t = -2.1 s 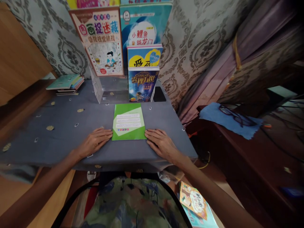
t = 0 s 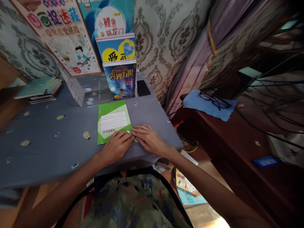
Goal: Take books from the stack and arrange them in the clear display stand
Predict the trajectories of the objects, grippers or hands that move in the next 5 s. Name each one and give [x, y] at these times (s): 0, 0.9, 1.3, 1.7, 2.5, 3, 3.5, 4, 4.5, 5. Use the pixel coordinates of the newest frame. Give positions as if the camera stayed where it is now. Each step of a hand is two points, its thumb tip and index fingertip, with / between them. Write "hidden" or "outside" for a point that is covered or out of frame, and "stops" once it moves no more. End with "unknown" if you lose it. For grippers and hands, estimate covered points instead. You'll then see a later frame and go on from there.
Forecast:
green picture puzzle book: [114, 122] [114, 121] [113, 121] [114, 122] [110, 117] [107, 114] [106, 104] [98, 91] [52, 36] [60, 38]
left hand: [131, 143]/[137, 138] [131, 143]/[136, 137] [131, 143]/[135, 136] [125, 143]/[127, 132] unknown
right hand: [137, 138]/[128, 134] [138, 136]/[128, 132] [136, 133]/[127, 129] [137, 133]/[125, 126] unknown

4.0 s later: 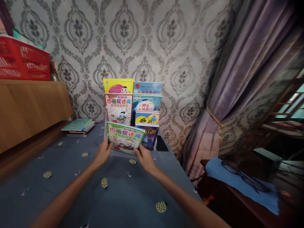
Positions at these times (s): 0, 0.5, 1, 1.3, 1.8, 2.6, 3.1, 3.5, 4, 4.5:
green picture puzzle book: [125, 139] [112, 104] [114, 105] [115, 104] [116, 106] [118, 109] stops
left hand: [112, 142]/[113, 138] [104, 110]/[105, 108] [105, 111]/[106, 108] [106, 112]/[106, 109] [106, 112]/[106, 110] [106, 115]/[108, 112] [108, 115]/[108, 113] [108, 115]/[108, 113] [108, 107]/[108, 112] [109, 107]/[108, 111]
right hand: [135, 149]/[134, 151] [129, 113]/[128, 115] [129, 111]/[128, 113] [131, 108]/[127, 108] [131, 110]/[128, 109] [130, 113]/[128, 111] [128, 114]/[128, 105] [129, 114]/[128, 106] [128, 113]/[129, 105] [127, 115]/[126, 108]

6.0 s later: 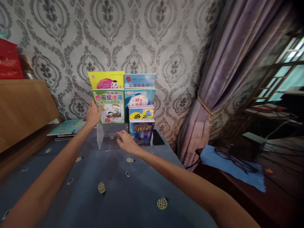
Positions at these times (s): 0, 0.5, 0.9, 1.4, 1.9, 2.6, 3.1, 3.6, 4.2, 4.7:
teal Journey to the West book: [65, 127] [65, 127] [65, 127] [67, 126] [66, 128] [67, 148] [77, 188] [85, 192] [121, 194] [127, 188]
left hand: [98, 107]/[96, 102] [99, 111]/[96, 103] [81, 134]/[81, 129] [70, 133]/[72, 128] [69, 136]/[71, 132] [66, 164]/[72, 157] [100, 193]/[99, 194] [75, 172]/[76, 165] [100, 181]/[97, 181] [110, 181]/[111, 174]
right hand: [118, 139]/[114, 135] [117, 160]/[112, 153] [119, 169]/[112, 163] [118, 169]/[111, 164] [118, 168]/[112, 167] [117, 169]/[111, 169] [119, 169]/[113, 168] [121, 188]/[114, 185] [139, 181]/[134, 176] [144, 176]/[138, 169]

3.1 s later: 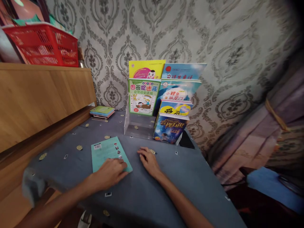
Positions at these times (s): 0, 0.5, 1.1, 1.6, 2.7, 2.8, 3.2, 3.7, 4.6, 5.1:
teal Journey to the West book: [110, 156] [112, 163] [144, 177] [151, 175] [164, 175] [165, 175] [163, 174] [161, 171] [162, 172] [163, 172]
left hand: [125, 168]/[122, 169] [105, 146]/[106, 141] [124, 159]/[122, 159] [133, 162]/[133, 158] [165, 159]/[168, 154] [166, 159]/[168, 154] [157, 154]/[159, 149] [155, 152]/[156, 147] [150, 146]/[145, 148] [158, 153]/[158, 150]
right hand: [141, 156]/[135, 153] [142, 171]/[136, 167] [160, 173]/[155, 167] [165, 171]/[159, 162] [173, 205]/[168, 191] [174, 199]/[169, 189] [163, 166]/[160, 159] [166, 155]/[162, 149] [167, 155]/[163, 150] [171, 152]/[167, 144]

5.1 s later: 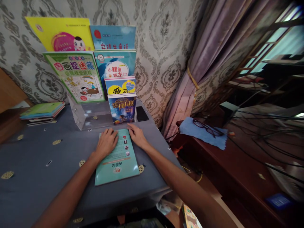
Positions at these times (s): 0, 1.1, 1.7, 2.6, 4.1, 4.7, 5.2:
left hand: [117, 136]/[118, 133] [126, 139]/[130, 136] [129, 155]/[135, 152] [130, 175]/[138, 172] [98, 137]/[104, 134] [101, 138]/[104, 134] [102, 139]/[104, 134]
right hand: [130, 130]/[125, 124] [129, 130]/[125, 127] [129, 132]/[125, 127] [128, 132]/[124, 128] [97, 161]/[93, 155] [100, 191]/[96, 172] [126, 176]/[120, 159]

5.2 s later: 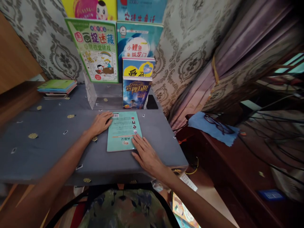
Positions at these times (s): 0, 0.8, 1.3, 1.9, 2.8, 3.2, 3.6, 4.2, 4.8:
teal Journey to the West book: [124, 130] [125, 130] [125, 133] [126, 148] [125, 130] stops
left hand: [112, 120]/[115, 115] [134, 134]/[139, 128] [119, 159]/[122, 139] [104, 151]/[111, 139] [113, 124]/[113, 121] [115, 121]/[116, 114] [114, 120]/[116, 114] [116, 118]/[117, 113] [134, 123]/[140, 120]
right hand: [133, 152]/[129, 138] [135, 152]/[131, 139] [133, 159]/[133, 142] [149, 153]/[145, 142] [137, 129]/[138, 124] [107, 123]/[110, 113] [118, 121]/[119, 113] [136, 110]/[132, 109] [137, 108]/[132, 107]

